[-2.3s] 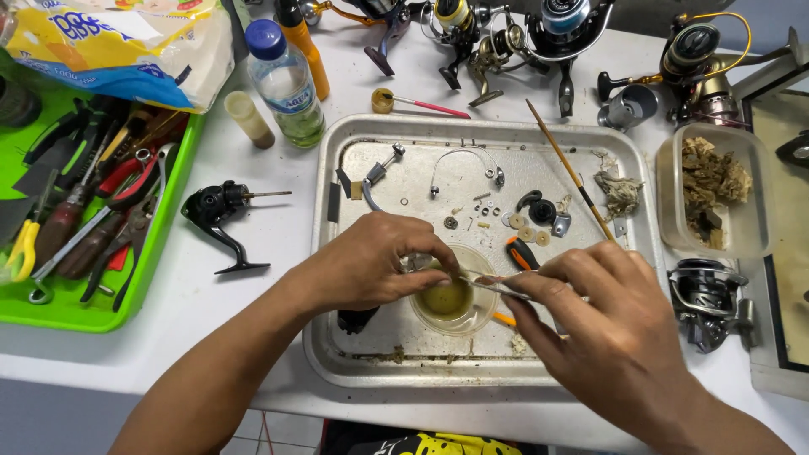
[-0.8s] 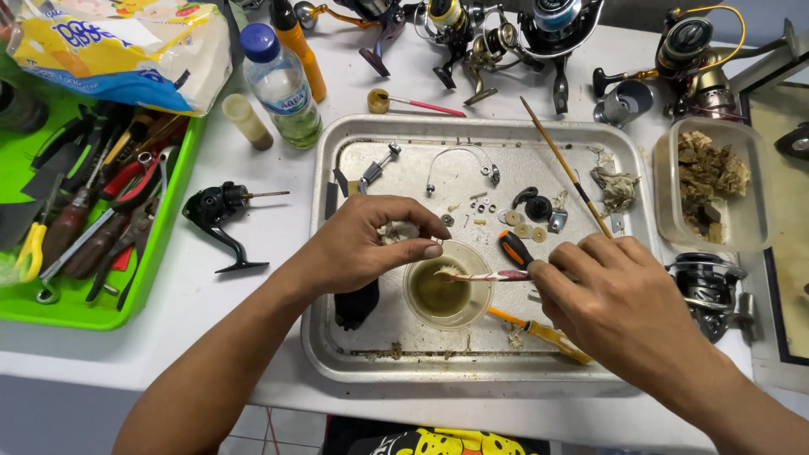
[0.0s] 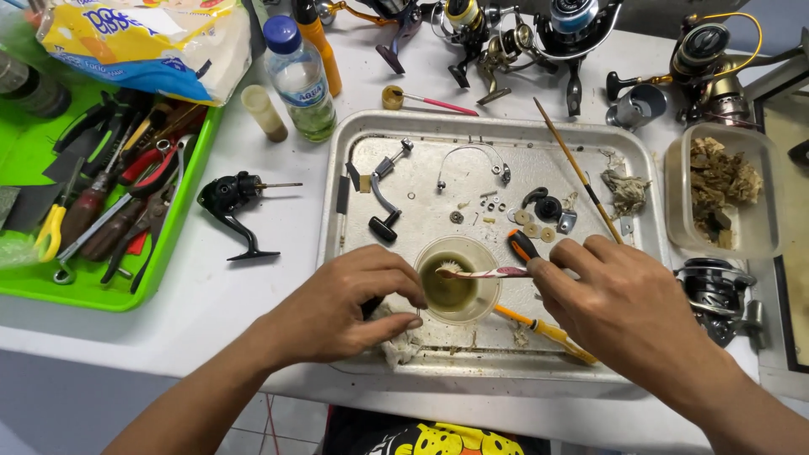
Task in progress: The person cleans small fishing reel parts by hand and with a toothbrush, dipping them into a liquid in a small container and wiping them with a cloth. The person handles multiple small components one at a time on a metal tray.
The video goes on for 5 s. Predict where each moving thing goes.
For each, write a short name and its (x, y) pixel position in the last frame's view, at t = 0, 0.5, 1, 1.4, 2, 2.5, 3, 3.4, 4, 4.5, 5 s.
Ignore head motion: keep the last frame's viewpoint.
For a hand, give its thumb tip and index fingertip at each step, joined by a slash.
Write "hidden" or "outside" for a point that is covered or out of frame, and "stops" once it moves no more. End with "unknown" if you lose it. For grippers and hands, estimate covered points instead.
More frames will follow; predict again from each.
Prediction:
pink and white toothbrush: (508, 272) (541, 271) (535, 284) (537, 284) (538, 276) (533, 248) (528, 239) (517, 248) (526, 240) (552, 228) (541, 248)
tiny metal reel part: (420, 313) (465, 251) (461, 249) (462, 246) hidden hidden hidden hidden hidden hidden hidden
left hand: (420, 322)/(426, 306) (461, 253)/(470, 241) (454, 247)/(464, 236) (455, 246)/(462, 231) (469, 282)/(478, 266) (477, 277)/(486, 258) (473, 275)/(483, 258) (479, 278)/(487, 258) (473, 273)/(481, 257) (462, 255)/(473, 230) (456, 259)/(465, 218)
right hand: (541, 273)/(540, 270) (585, 296)/(583, 278) (559, 314)/(550, 286) (560, 310)/(554, 285) (579, 272)/(566, 259) (575, 226)/(559, 220) (568, 217)/(556, 206) (557, 224)/(541, 219) (561, 219)/(552, 212) (581, 220)/(580, 202) (560, 266)/(554, 247)

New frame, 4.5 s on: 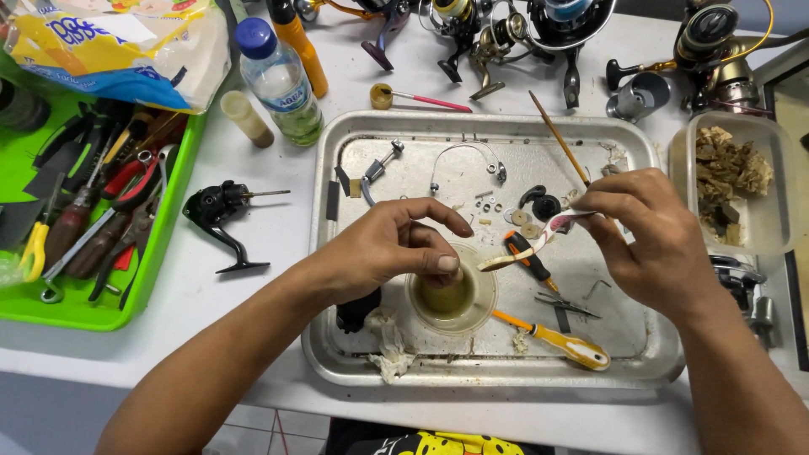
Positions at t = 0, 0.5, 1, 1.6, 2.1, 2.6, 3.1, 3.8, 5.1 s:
pink and white toothbrush: (551, 230) (540, 251) (529, 242) (528, 228) (527, 243) (544, 291) (546, 286) (554, 275) (551, 275)
tiny metal reel part: hidden hidden hidden hidden hidden (465, 282) (469, 286) (455, 263) (462, 272)
left hand: (455, 266)/(467, 238) (448, 270)/(458, 226) (467, 291)/(482, 235) (487, 300)/(488, 264) (480, 299)/(480, 279) (462, 288)/(466, 277) (465, 294)/(469, 281) (454, 271)/(456, 255) (454, 275)/(459, 264)
right hand: (581, 222)/(580, 203) (559, 271)/(553, 250) (505, 288)/(502, 299) (489, 287)/(493, 298) (501, 287)/(502, 293) (551, 299)/(550, 295) (558, 296)/(557, 293) (569, 287)/(583, 274) (562, 289)/(568, 287)

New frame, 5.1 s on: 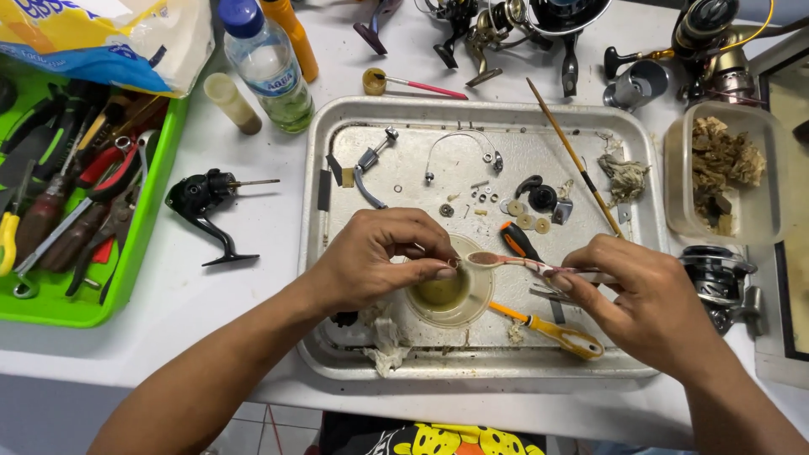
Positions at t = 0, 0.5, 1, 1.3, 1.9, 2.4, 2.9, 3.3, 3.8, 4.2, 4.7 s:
pink and white toothbrush: (546, 268) (534, 277) (541, 276) (564, 271) (540, 286) stops
crumpled white wiping cloth: (386, 345) (386, 345) (386, 345) (386, 345) (386, 345) (386, 345) (386, 340) (460, 321) (507, 171) (497, 157) (527, 142)
tiny metal reel part: (456, 265) (456, 267) (456, 270) (451, 266) (454, 274) (457, 278) (453, 277) (438, 260) hidden hidden hidden
left hand: (448, 268)/(454, 257) (449, 273)/(454, 260) (447, 275)/(457, 264) (446, 274)/(448, 263) (447, 281)/(456, 267) (448, 287)/(457, 270) (449, 286)/(455, 272) (437, 268)/(435, 254) (496, 214)/(501, 188) (492, 199)/(491, 181) (477, 175)/(478, 155)
right hand: (557, 282)/(563, 279) (541, 289)/(542, 286) (552, 287)/(555, 286) (570, 283)/(573, 279) (560, 295)/(552, 276) (539, 304)/(545, 269) (408, 359)/(389, 339) (474, 343)/(470, 328) (525, 175)/(507, 169) (510, 170)/(505, 155) (550, 130)/(546, 122)

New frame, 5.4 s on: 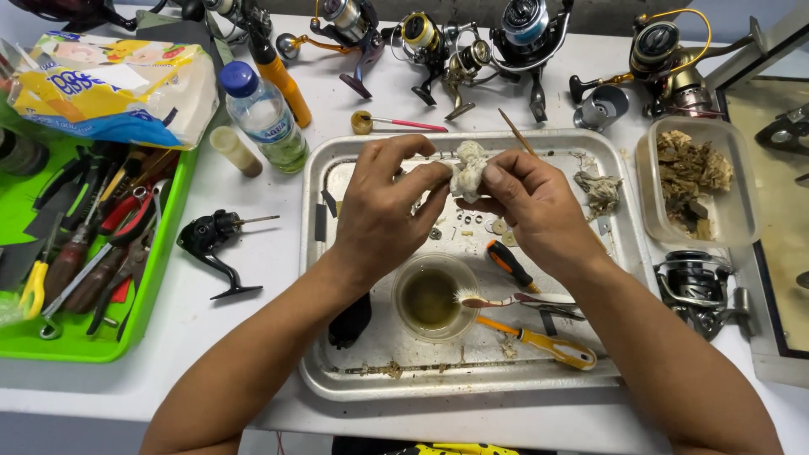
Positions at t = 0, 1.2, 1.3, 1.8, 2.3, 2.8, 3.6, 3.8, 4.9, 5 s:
crumpled white wiping cloth: (469, 172) (492, 161) (491, 164) (468, 215) (505, 180) (501, 180) (463, 201) stops
left hand: (444, 178)/(446, 172) (415, 177)/(440, 143) (390, 168)/(437, 138) (363, 191)/(425, 101) (394, 171)/(420, 106) (436, 190)/(468, 166) (458, 206)/(460, 195) (453, 204)/(455, 191) (469, 223)/(472, 224) (467, 222)/(471, 220)
right hand: (488, 168)/(479, 176) (505, 160)/(501, 164) (503, 164)/(505, 165) (465, 223)/(457, 214) (516, 181)/(527, 182) (492, 188)/(488, 177) (466, 209)/(460, 211) (472, 202)/(464, 201) (470, 202)/(470, 196) (476, 193)/(473, 201)

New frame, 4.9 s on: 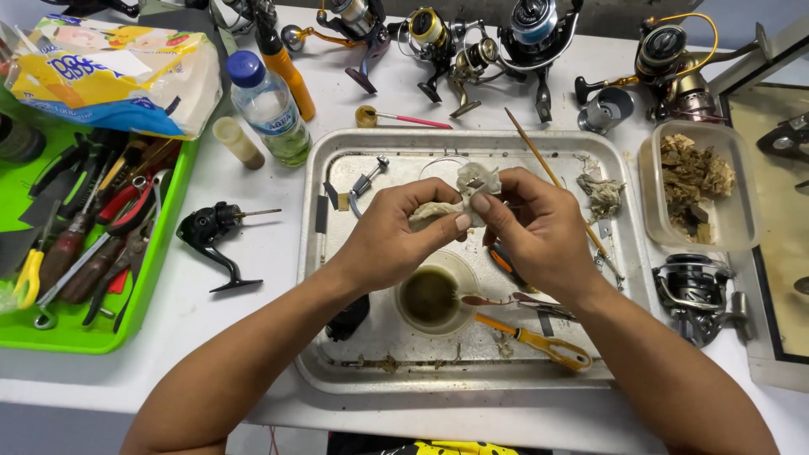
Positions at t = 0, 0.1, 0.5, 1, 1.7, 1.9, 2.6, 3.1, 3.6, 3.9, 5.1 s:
crumpled white wiping cloth: (463, 197) (464, 196) (462, 198) (468, 194) (464, 209) (467, 208) (458, 199) (470, 189) (470, 187) (472, 192) (343, 135)
left hand: (474, 221)/(476, 222) (472, 220)/(476, 218) (470, 209)/(475, 212) (464, 207)/(467, 212) (468, 223)/(478, 209) (452, 221)/(480, 208) (461, 217)/(462, 214) (467, 209)/(466, 218) (462, 204)/(475, 200) (462, 207)/(479, 192) (351, 148)/(333, 137)
right hand: (475, 200)/(474, 194) (481, 191)/(477, 199) (481, 191)/(477, 196) (473, 204)/(478, 195) (473, 214)/(486, 199) (481, 206)/(494, 194) (470, 220)/(474, 207) (482, 199)/(503, 157) (489, 204)/(484, 188) (479, 204)/(483, 195) (455, 200)/(455, 197)

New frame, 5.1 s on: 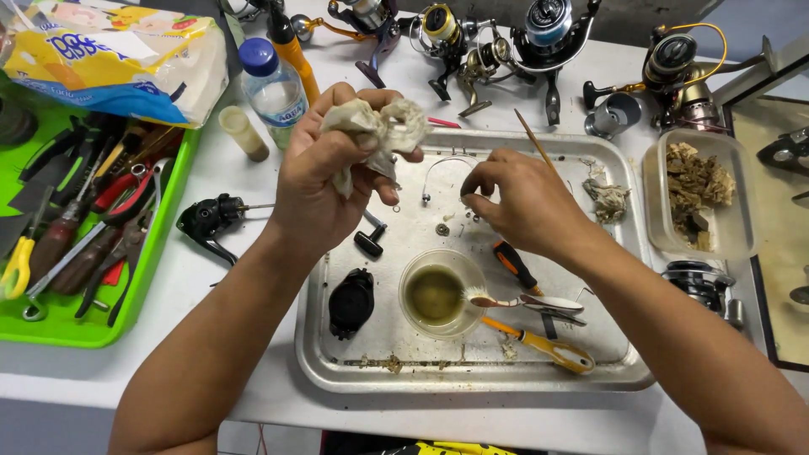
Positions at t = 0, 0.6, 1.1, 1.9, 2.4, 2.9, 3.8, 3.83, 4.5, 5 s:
pink and white toothbrush: (527, 301) (527, 301) (527, 301) (527, 301) (526, 300) (519, 301) (529, 283) (529, 283) (534, 277) (531, 284)
crumpled white wiping cloth: (373, 131) (358, 154) (399, 159) (301, 203) (300, 196) (272, 209) (278, 249) stops
left hand: (374, 144)/(354, 132) (376, 165)/(405, 159) (399, 158)/(430, 108) (328, 189)/(324, 140) (328, 187)/(327, 163) (299, 216)/(303, 180) (440, 355)/(467, 236) (439, 355)/(469, 238) (430, 352)/(450, 226) (431, 361)/(457, 237)
right hand: (465, 201)/(465, 197) (481, 186)/(476, 178) (512, 206)/(506, 196) (559, 255)/(557, 238) (523, 328)/(519, 295) (520, 312)/(512, 295) (529, 302)/(529, 285) (530, 301)/(529, 284) (540, 294)/(532, 279) (532, 297)/(526, 284)

